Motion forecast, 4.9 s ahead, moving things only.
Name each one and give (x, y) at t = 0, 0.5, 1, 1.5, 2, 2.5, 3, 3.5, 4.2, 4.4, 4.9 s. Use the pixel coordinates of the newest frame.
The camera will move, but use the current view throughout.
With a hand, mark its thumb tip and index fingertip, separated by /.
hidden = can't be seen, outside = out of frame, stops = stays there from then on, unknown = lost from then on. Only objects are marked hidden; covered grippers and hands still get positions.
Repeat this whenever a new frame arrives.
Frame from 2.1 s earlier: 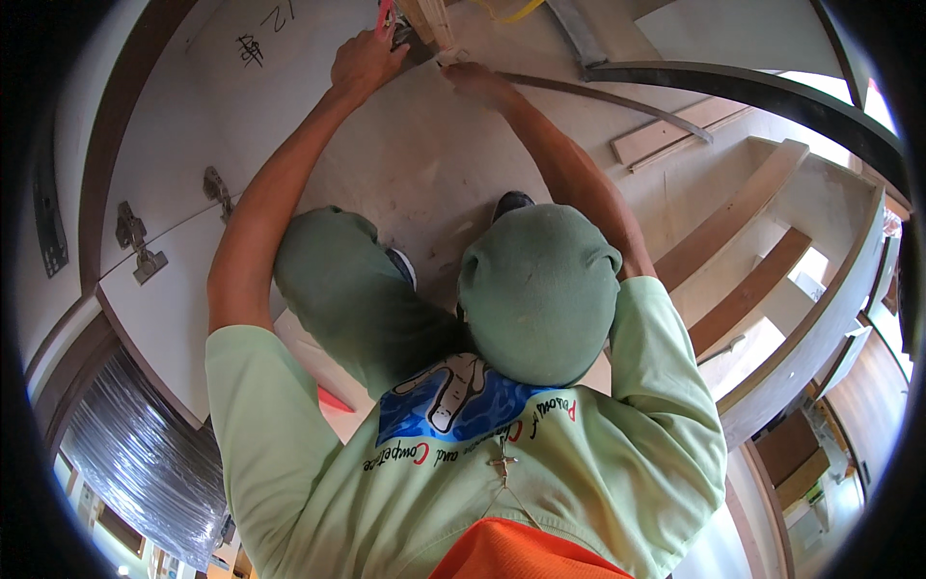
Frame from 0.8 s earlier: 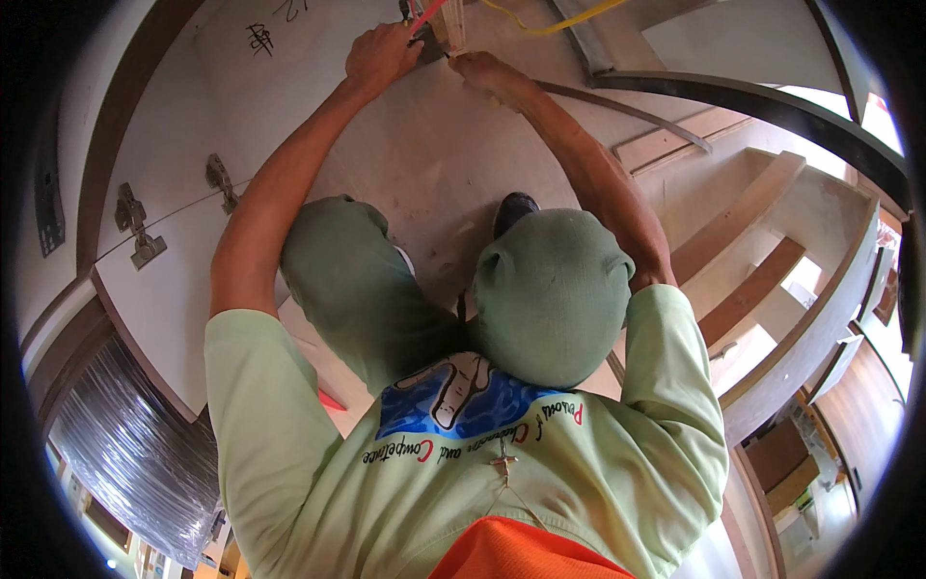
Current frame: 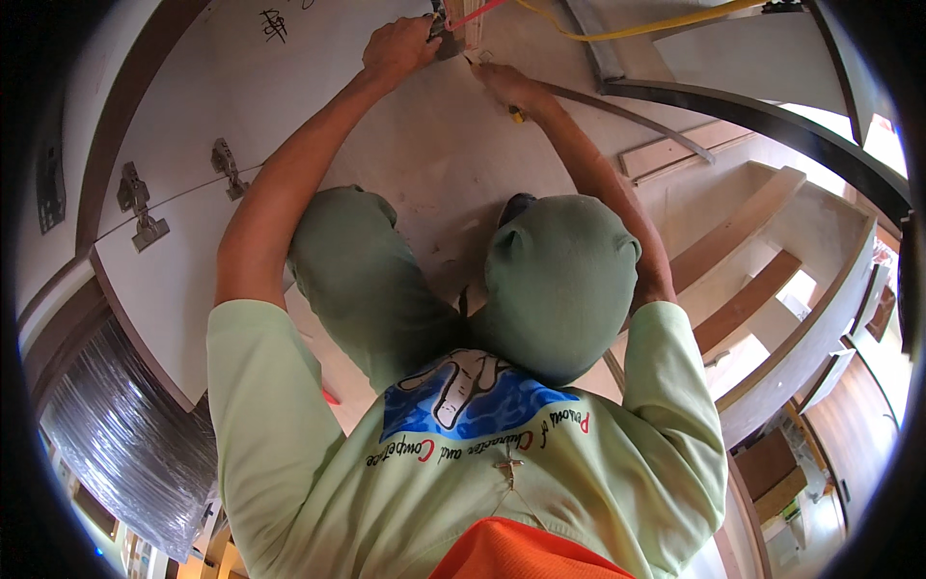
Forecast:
right hand: (474, 67)/(479, 84) (473, 70)/(480, 91) (461, 72)/(466, 76) (465, 64)/(470, 85) (462, 61)/(466, 82) (461, 59)/(465, 80) (459, 64)/(463, 69) (464, 57)/(468, 71) (470, 65)/(472, 84) stops

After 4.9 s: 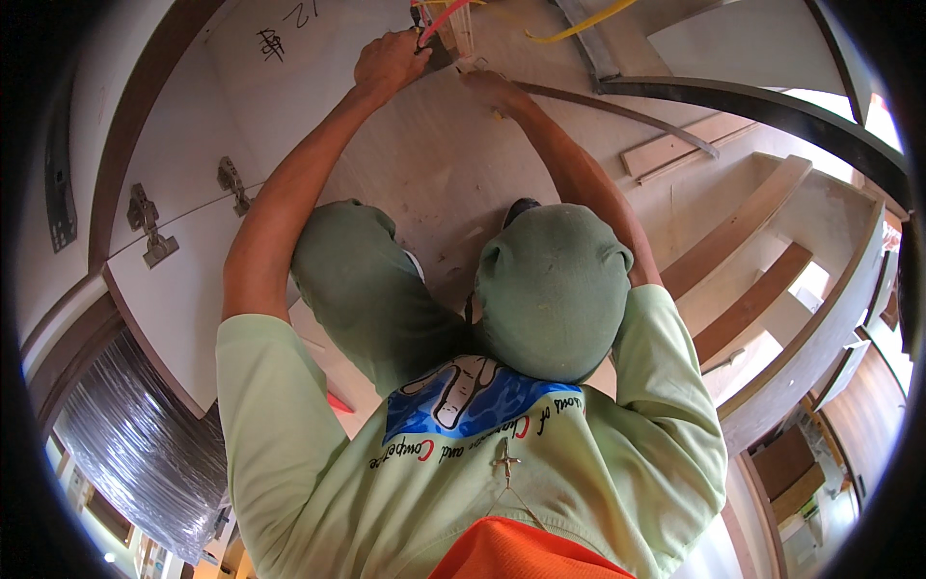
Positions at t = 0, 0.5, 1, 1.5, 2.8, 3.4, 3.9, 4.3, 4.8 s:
metal try square: (434, 52) (435, 53) (435, 53) (436, 51) (419, 71) (415, 101) stops
yellow and black utility knife: (482, 94) (479, 89) (478, 88) (478, 86) (507, 106) (508, 38) (501, 30) (504, 40) (496, 39)
left hand: (429, 55)/(411, 38) (427, 53)/(409, 38) (428, 54)/(407, 45) (429, 55)/(410, 43) (411, 70)/(395, 62) (411, 100)/(398, 97) stops
right hand: (459, 73)/(465, 91) (457, 69)/(461, 87) (454, 69)/(460, 86) (454, 68)/(459, 83) (491, 99)/(501, 94) (508, 43)/(500, 29) (499, 38)/(487, 23) (499, 48)/(491, 34) (498, 50)/(487, 35)

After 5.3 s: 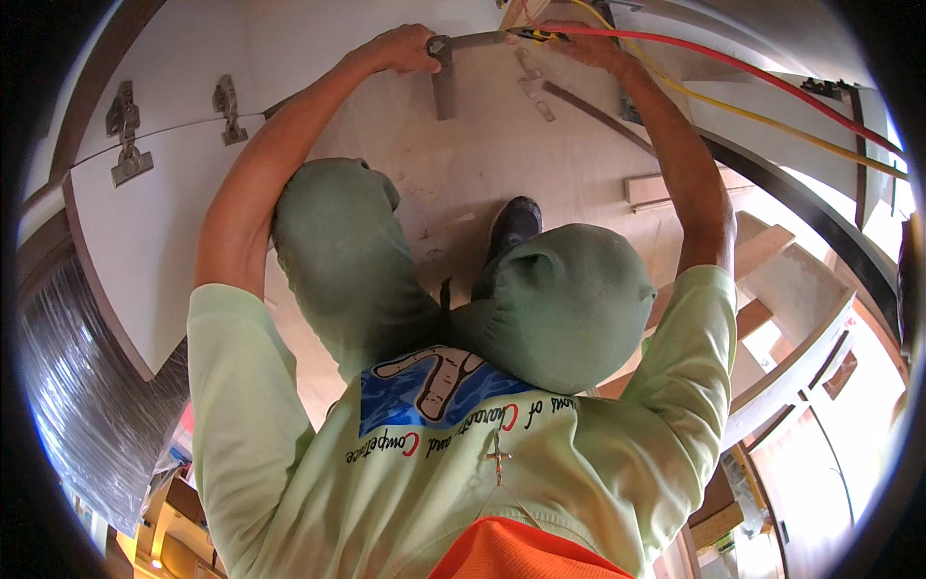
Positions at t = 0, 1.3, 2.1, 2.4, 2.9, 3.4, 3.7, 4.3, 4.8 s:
metal try square: (443, 72) (436, 81) (435, 78) (453, 60) (471, 37) (478, 31) stops
yellow and black utility knife: (541, 35) (538, 57) (515, 89) (515, 87) (509, 81) (503, 85) (497, 82) stops
left hand: (436, 69)/(429, 59) (429, 73)/(421, 67) (430, 71)/(418, 64) (448, 57)/(432, 46) (465, 35)/(449, 20) (472, 29)/(453, 16) stops
right hand: (540, 39)/(534, 17) (534, 67)/(539, 55) (500, 87)/(514, 83) (500, 92)/(510, 84) (498, 82)/(509, 80) (493, 86)/(502, 86) (488, 83)/(498, 82) (488, 76)/(491, 82) (486, 75)/(492, 81)

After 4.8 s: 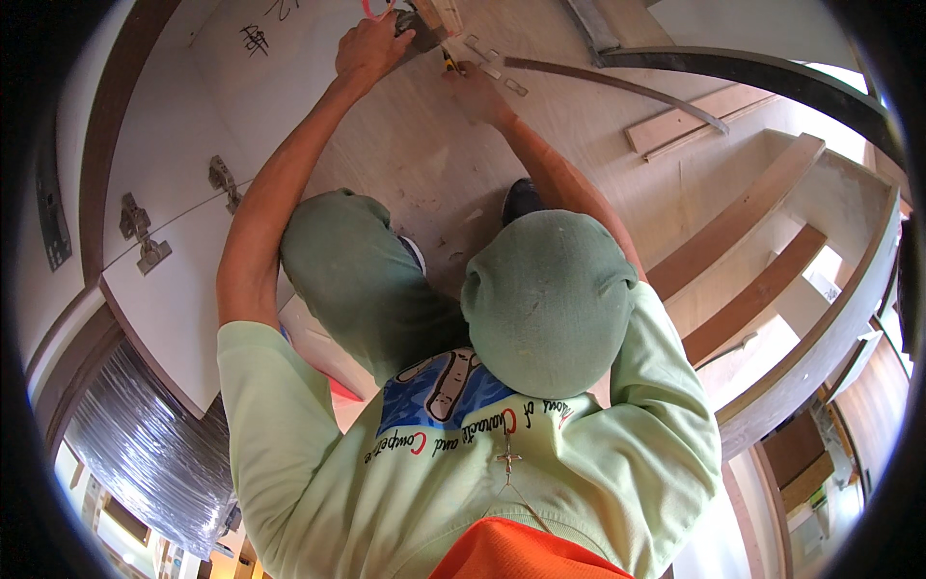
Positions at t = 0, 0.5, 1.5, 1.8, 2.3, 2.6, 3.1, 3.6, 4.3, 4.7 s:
yellow and black utility knife: (457, 71) (455, 69) (463, 71) (464, 66) (470, 72) (473, 69) (475, 70) (477, 74) (474, 71) (473, 64)
right hand: (444, 73)/(456, 76) (446, 75)/(453, 72) (451, 68)/(457, 75) (450, 62)/(449, 72) (448, 56)/(459, 74) (445, 52)/(460, 70) (455, 53)/(461, 66) (455, 53)/(462, 70) (451, 52)/(460, 65) (444, 51)/(455, 64)

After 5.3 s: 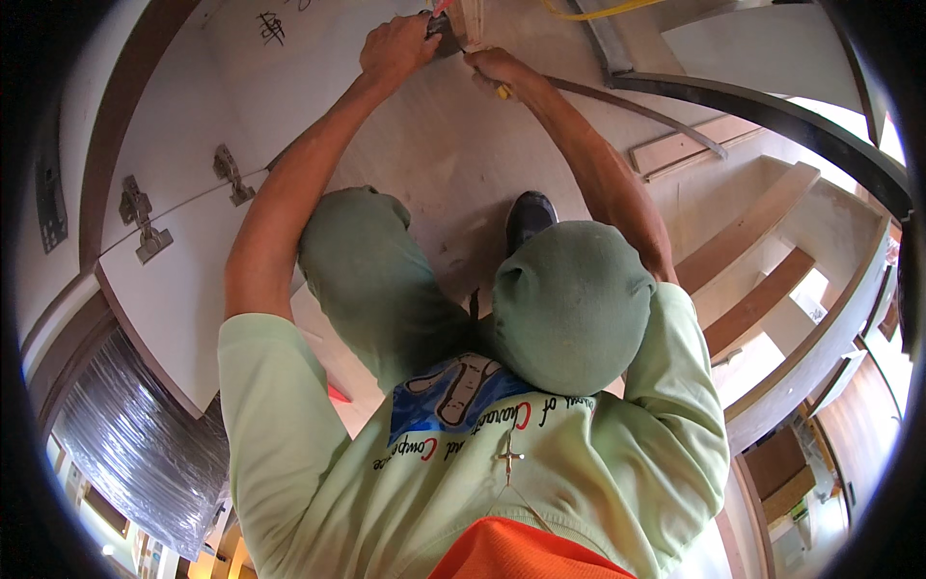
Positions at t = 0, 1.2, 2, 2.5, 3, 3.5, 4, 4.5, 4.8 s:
yellow and black utility knife: (486, 74) (505, 83) (493, 85) (487, 83) (485, 83) (485, 84) (484, 82) stops

